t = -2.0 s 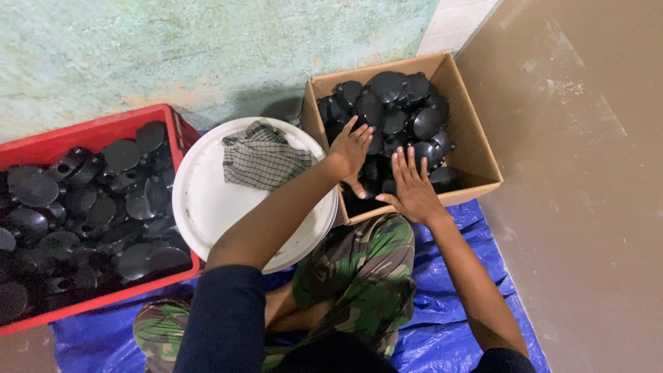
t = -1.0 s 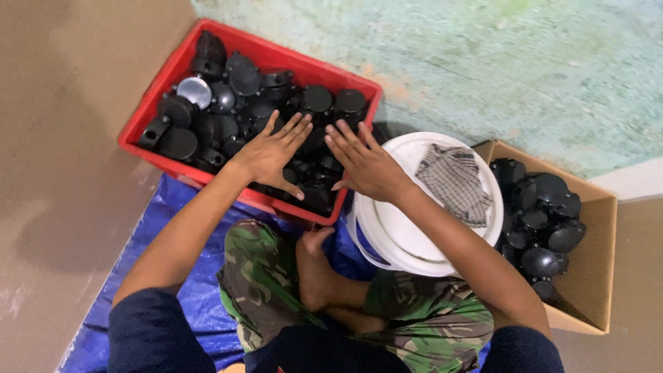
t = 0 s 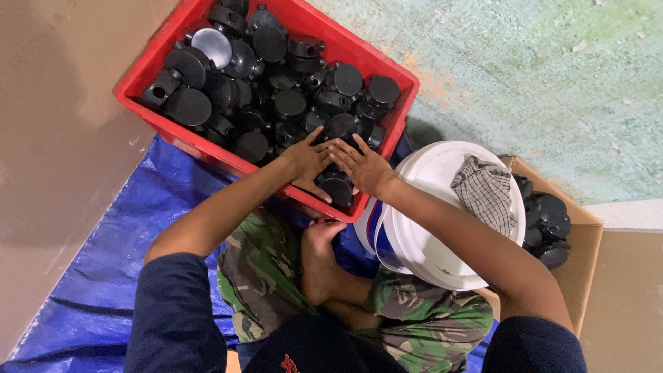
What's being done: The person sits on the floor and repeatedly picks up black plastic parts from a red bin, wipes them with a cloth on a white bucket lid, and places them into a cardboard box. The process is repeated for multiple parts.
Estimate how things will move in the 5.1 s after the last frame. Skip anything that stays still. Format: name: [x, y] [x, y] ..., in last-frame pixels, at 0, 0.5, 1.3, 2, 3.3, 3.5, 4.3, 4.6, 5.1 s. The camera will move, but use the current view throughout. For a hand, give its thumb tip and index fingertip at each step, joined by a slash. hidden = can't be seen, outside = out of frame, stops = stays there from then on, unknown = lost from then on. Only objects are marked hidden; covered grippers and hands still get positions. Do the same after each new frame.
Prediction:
checkered cloth: [485, 193] [485, 193] [485, 193] [485, 193] [485, 206] [486, 201] [505, 199] [500, 208] [511, 206]
round black plastic junction box: [336, 188] [335, 187] [331, 177] [445, 199] [456, 209] stops
left hand: [326, 201]/[335, 157] [331, 204]/[337, 155] [339, 174]/[335, 140] [470, 183]/[474, 157] [455, 242]/[483, 182] [465, 245]/[483, 182] [465, 237]/[476, 180] stops
right hand: [351, 194]/[333, 156] [347, 205]/[342, 160] [338, 190]/[335, 143] [461, 218]/[476, 161] [471, 235]/[468, 217] [480, 224]/[475, 207] [489, 219]/[492, 200] [470, 232]/[470, 213] [478, 229]/[476, 208]

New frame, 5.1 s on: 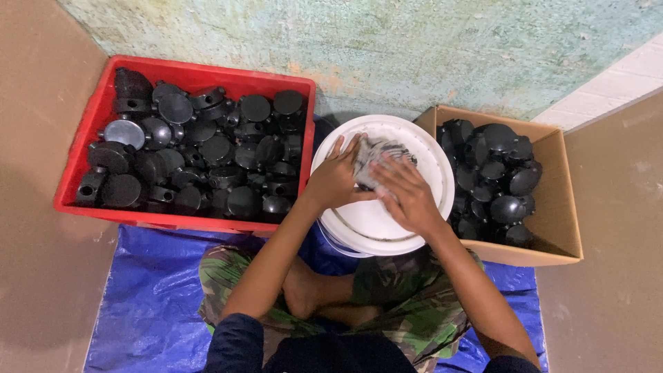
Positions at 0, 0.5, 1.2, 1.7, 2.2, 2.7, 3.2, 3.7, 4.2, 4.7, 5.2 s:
checkered cloth: [380, 161] [402, 162] [402, 148] [402, 148] [402, 148] [402, 148] [395, 151] [388, 179] [391, 178] [386, 173] [392, 166]
left hand: [379, 200]/[371, 146] [377, 206]/[351, 143] [369, 205]/[371, 142] [365, 195]/[370, 137] [371, 184]/[366, 146] [371, 202]/[373, 154] [381, 221]/[373, 152] [366, 191]/[374, 142] [377, 207]/[368, 147] [379, 207]/[367, 148] [380, 212]/[370, 146]
right hand: [375, 192]/[368, 174] [403, 163]/[401, 140] [378, 199]/[383, 142] [398, 183]/[383, 141] [395, 175]/[389, 166] [382, 193]/[383, 154] [389, 172]/[389, 150] [383, 203]/[387, 197] [371, 200]/[363, 186] [375, 183]/[368, 168] [384, 172]/[381, 159]

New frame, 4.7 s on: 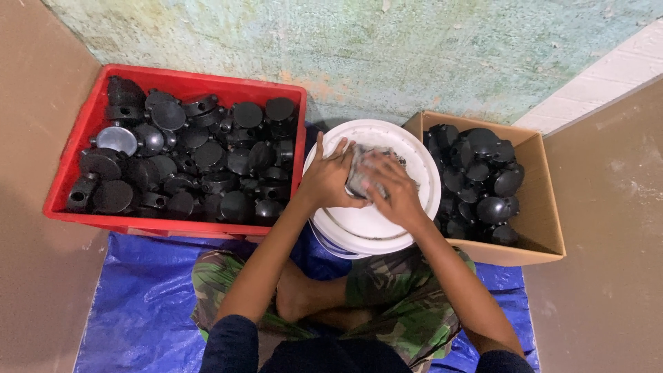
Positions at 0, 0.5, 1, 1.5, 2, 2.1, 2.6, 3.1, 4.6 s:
checkered cloth: [373, 169] [378, 163] [380, 161] [373, 164] [378, 170] [373, 168] [378, 162] [379, 158] [399, 153]
round black plastic junction box: [358, 186] [361, 184] [362, 181] [359, 185] [358, 186] [357, 186] [363, 182] [364, 180] [347, 180]
left hand: [368, 206]/[356, 150] [369, 210]/[359, 148] [370, 208]/[360, 149] [370, 206]/[357, 148] [368, 207]/[356, 148] [369, 209]/[358, 149] [370, 207]/[360, 144] [371, 208]/[361, 147] [347, 209]/[348, 147]
right hand: [363, 182]/[357, 168] [372, 171]/[369, 159] [376, 168]/[375, 157] [367, 178]/[360, 164] [359, 194]/[351, 178] [364, 181]/[358, 166] [380, 167]/[374, 153] [382, 165]/[376, 151] [360, 200]/[358, 149]

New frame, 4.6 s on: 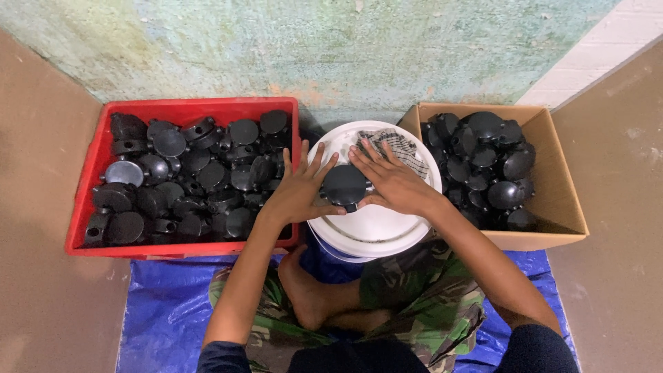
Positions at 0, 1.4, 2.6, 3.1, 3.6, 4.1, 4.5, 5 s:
round black plastic junction box: [344, 185] [544, 207] [538, 209] stops
left hand: [344, 216]/[338, 154] [553, 221]/[568, 177] [302, 172]/[284, 95] [237, 176]/[214, 120] [255, 186]/[217, 139] [268, 194]/[237, 161] [267, 189]/[246, 168] [255, 180]/[243, 159]
right hand: [356, 206]/[348, 155] [562, 220]/[596, 195] [297, 151]/[291, 100] [247, 157]/[218, 124] [261, 182]/[248, 136] [263, 184]/[259, 146] [261, 183]/[269, 154] [255, 176]/[249, 147]

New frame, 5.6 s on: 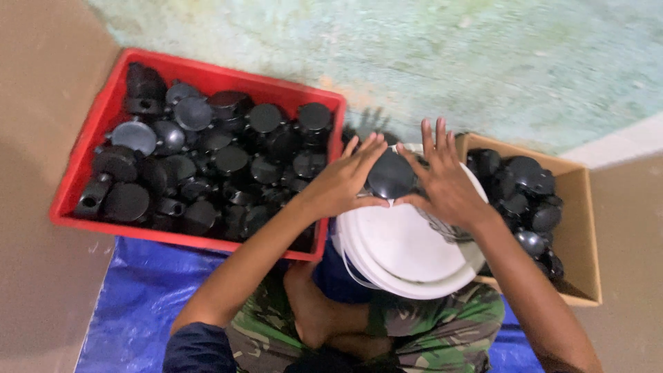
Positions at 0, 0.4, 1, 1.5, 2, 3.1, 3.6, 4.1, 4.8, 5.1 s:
checkered cloth: [448, 216] [468, 201] [450, 216] [448, 218] [448, 221] [470, 215] [491, 213] stops
round black plastic junction box: [391, 175] [408, 204] hidden hidden hidden [415, 207] [412, 215] [410, 206] [424, 207] [419, 204]
left hand: [389, 208]/[389, 142] [410, 242]/[411, 182] [414, 233]/[411, 174] [403, 236]/[404, 174] [404, 232]/[406, 178] [416, 241]/[412, 181] [403, 256]/[403, 171] [398, 231]/[411, 171] [421, 233]/[425, 171] [418, 202]/[410, 174]
right hand: [395, 203]/[394, 145] [454, 205]/[454, 183] [414, 240]/[407, 220] [407, 243]/[400, 225] [412, 249]/[404, 232] [449, 211]/[445, 185] [424, 246]/[433, 181] [422, 226]/[425, 178] [451, 215]/[435, 182] [440, 201]/[427, 190]

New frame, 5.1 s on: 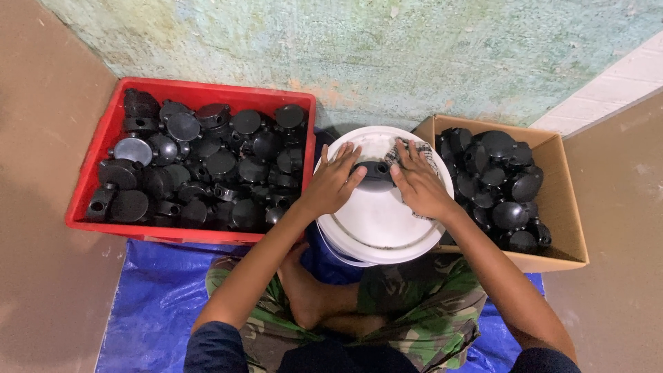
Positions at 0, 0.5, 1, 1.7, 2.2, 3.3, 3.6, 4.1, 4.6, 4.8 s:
checkered cloth: [417, 162] [417, 162] [417, 162] [386, 176] [388, 181] [389, 176] [395, 167] [408, 163] stops
round black plastic junction box: [374, 175] [367, 185] [370, 191] [364, 195] hidden [366, 197] [373, 186] [369, 187] stops
left hand: [367, 170]/[364, 150] [368, 178]/[351, 170] [366, 213]/[361, 169] [384, 217]/[368, 160] [379, 218]/[360, 163] [378, 221]/[364, 159] [380, 217]/[365, 159] [370, 230]/[355, 150] [363, 219]/[363, 154] [363, 215]/[365, 154]
right hand: [391, 170]/[386, 164] [383, 186]/[379, 172] [377, 211]/[380, 168] [372, 202]/[360, 183] [376, 209]/[363, 191] [377, 194]/[368, 173] [394, 183]/[391, 167] [385, 210]/[394, 151] [380, 216]/[376, 156] [376, 209]/[372, 159]

